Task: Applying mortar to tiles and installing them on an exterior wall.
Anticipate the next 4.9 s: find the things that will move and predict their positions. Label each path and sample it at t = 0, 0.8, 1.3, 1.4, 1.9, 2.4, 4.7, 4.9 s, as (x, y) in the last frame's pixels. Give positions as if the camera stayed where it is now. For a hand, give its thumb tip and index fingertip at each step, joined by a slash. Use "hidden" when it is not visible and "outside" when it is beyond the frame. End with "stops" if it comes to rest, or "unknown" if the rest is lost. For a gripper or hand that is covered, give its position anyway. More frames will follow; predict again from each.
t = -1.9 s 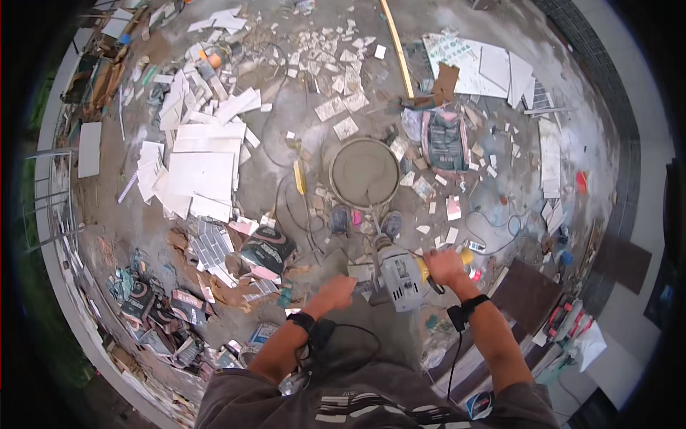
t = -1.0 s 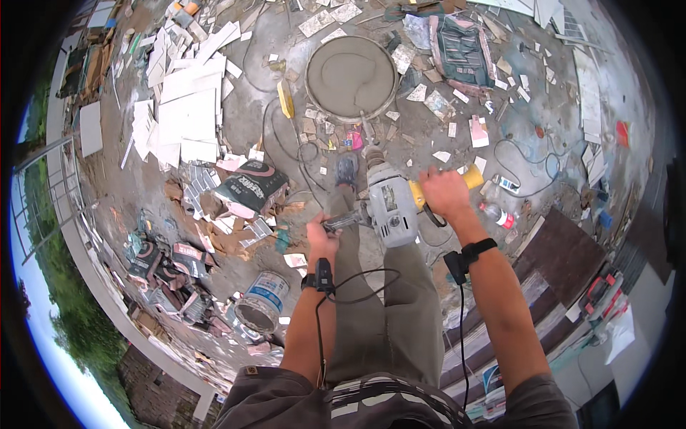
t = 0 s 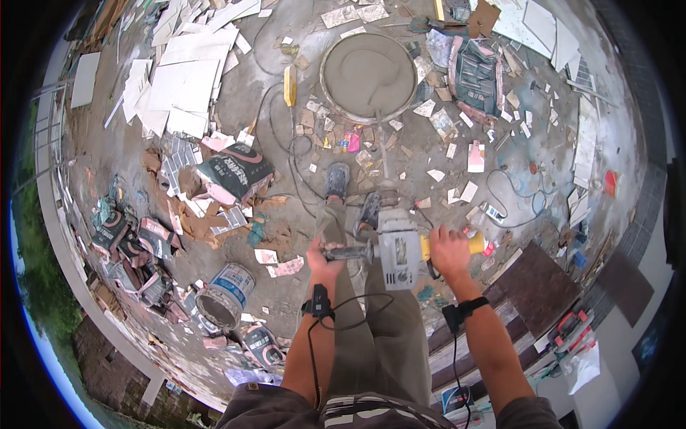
grey electric mortar mixer with yellow handle: (398, 245) (375, 251) (381, 251) (383, 252) (384, 260) (383, 265) (347, 171) (362, 170)
left hand: (319, 234)/(319, 245) (300, 239)/(301, 248) (307, 240)/(307, 249) (309, 243)/(310, 251) (306, 250)/(305, 259) (299, 254)/(299, 261) (318, 237)/(306, 236) (323, 237)/(311, 235)
right hand: (436, 239)/(438, 238) (411, 254)/(413, 253) (418, 253)/(420, 253) (422, 256)/(424, 254) (427, 269)/(428, 258) (431, 276)/(431, 263) (358, 115)/(373, 113) (376, 113)/(392, 115)

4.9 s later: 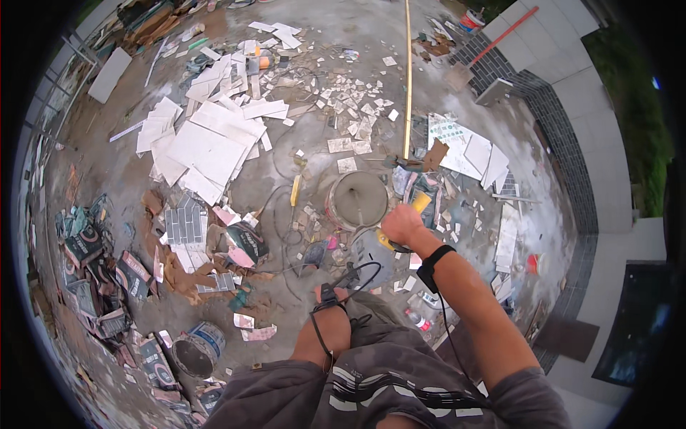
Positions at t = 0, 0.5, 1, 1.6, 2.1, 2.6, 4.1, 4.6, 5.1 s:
grey electric mortar mixer with yellow handle: (372, 252) (377, 258) (379, 271) (378, 282) (373, 291) (371, 295) (366, 274) (371, 266) (376, 249)
left hand: (335, 291)/(324, 291) (334, 289)/(323, 289) (330, 287)/(319, 285) (328, 286)/(315, 283) (318, 295)/(306, 292) (319, 299)/(308, 296) (318, 241)/(312, 236) (312, 272)/(307, 273) (348, 284)/(342, 288)
right hand: (392, 229)/(395, 230) (403, 237)/(407, 238) (413, 259)/(413, 260) (414, 277)/(414, 275) (410, 295)/(410, 290) (408, 299)/(407, 294) (390, 283)/(389, 282) (402, 261)/(402, 260) (389, 222)/(393, 222)

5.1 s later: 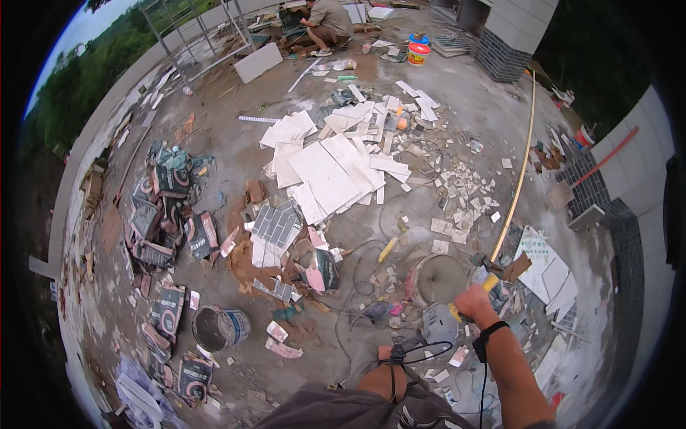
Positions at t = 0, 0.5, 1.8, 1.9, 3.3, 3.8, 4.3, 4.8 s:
grey electric mortar mixer with yellow handle: (439, 323) (446, 320) (435, 347) (433, 346) (418, 344) (425, 336) (433, 335) (439, 325)
left hand: (399, 343)/(392, 345) (402, 343)/(395, 344) (382, 341)/(376, 335) (382, 341)/(375, 335) (389, 300)/(390, 291) (385, 299)/(386, 288) (389, 346)/(379, 344) (400, 356)/(390, 355)
right hand: (462, 303)/(464, 305) (467, 297)/(470, 300) (469, 347)/(470, 347) (468, 349)/(469, 347) (435, 367)/(435, 366) (446, 354)/(446, 353) (465, 323)/(466, 325) (462, 307)/(466, 310)

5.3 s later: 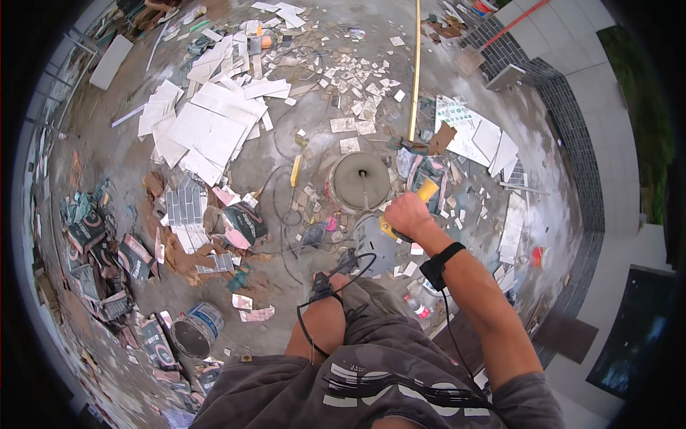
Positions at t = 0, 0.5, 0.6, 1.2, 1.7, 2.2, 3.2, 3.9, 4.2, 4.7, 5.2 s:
grey electric mortar mixer with yellow handle: (373, 241) (377, 251) (377, 253) (377, 264) (378, 273) (368, 279) (358, 260) (365, 252) (370, 249) (369, 247) (385, 221)
left hand: (344, 281)/(334, 282) (336, 281)/(327, 282) (335, 281)/(326, 282) (328, 281)/(320, 282) (334, 284)/(320, 278) (321, 287)/(314, 285) (305, 221)/(298, 219) (314, 190)/(314, 195) (309, 197)/(310, 202) (318, 175)/(316, 181) (341, 158)/(342, 165)
right hand: (395, 216)/(399, 218) (406, 231)/(408, 232) (407, 234)/(409, 234) (413, 252)/(413, 251) (413, 264)/(413, 263) (405, 274)/(405, 272) (393, 275)/(394, 272) (389, 267)/(390, 265) (398, 257)/(398, 256) (395, 267)/(398, 263) (405, 242)/(408, 239)

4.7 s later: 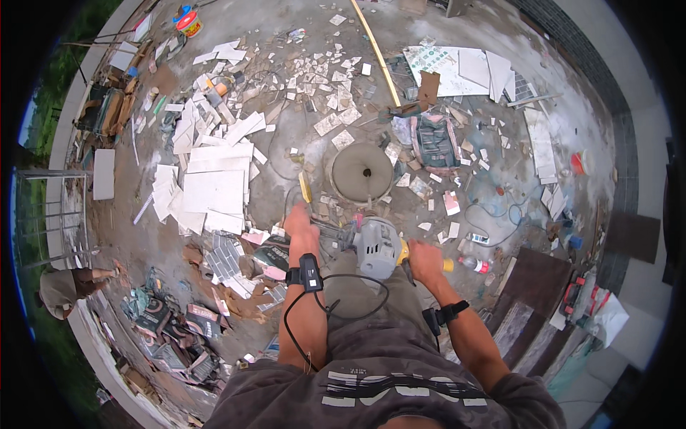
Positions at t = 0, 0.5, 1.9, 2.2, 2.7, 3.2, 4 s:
grey electric mortar mixer with yellow handle: (377, 245) (386, 211) (376, 278) (376, 286) (377, 290) (379, 291) (382, 293)
left hand: (302, 199)/(304, 203) (320, 170)/(324, 176) (326, 274)/(326, 276) (327, 285)/(328, 287) (329, 291)/(331, 293) (332, 292)/(332, 294) (336, 293)/(336, 295)
right hand: (412, 253)/(414, 248) (417, 222)/(420, 217) (402, 271)/(404, 270) (402, 280)/(404, 278) (403, 287)/(405, 285) (404, 288)/(406, 287) (408, 290)/(409, 288)

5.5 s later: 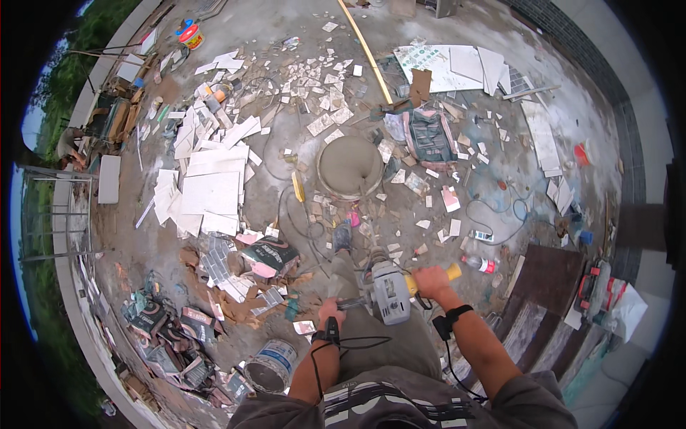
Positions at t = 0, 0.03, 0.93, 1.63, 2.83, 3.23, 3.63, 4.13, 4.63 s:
grey electric mortar mixer with yellow handle: (388, 287) (389, 288) (369, 276) (363, 242) (365, 226) (373, 241) (379, 253) (377, 263) (368, 264)
left hand: (345, 306)/(339, 299) (345, 306)/(339, 298) (319, 299)/(312, 290) (314, 278)/(308, 273) (339, 269)/(330, 271) (332, 275)/(325, 273) (328, 285)/(321, 279) (320, 279)/(314, 273) (306, 272)/(301, 262)
right hand: (422, 284)/(420, 277) (423, 285)/(420, 278) (405, 265)/(404, 263) (395, 220)/(398, 219) (383, 194)/(390, 194) (402, 216)/(405, 214) (415, 242)/(417, 237) (417, 261)/(417, 253) (404, 260)/(404, 256)

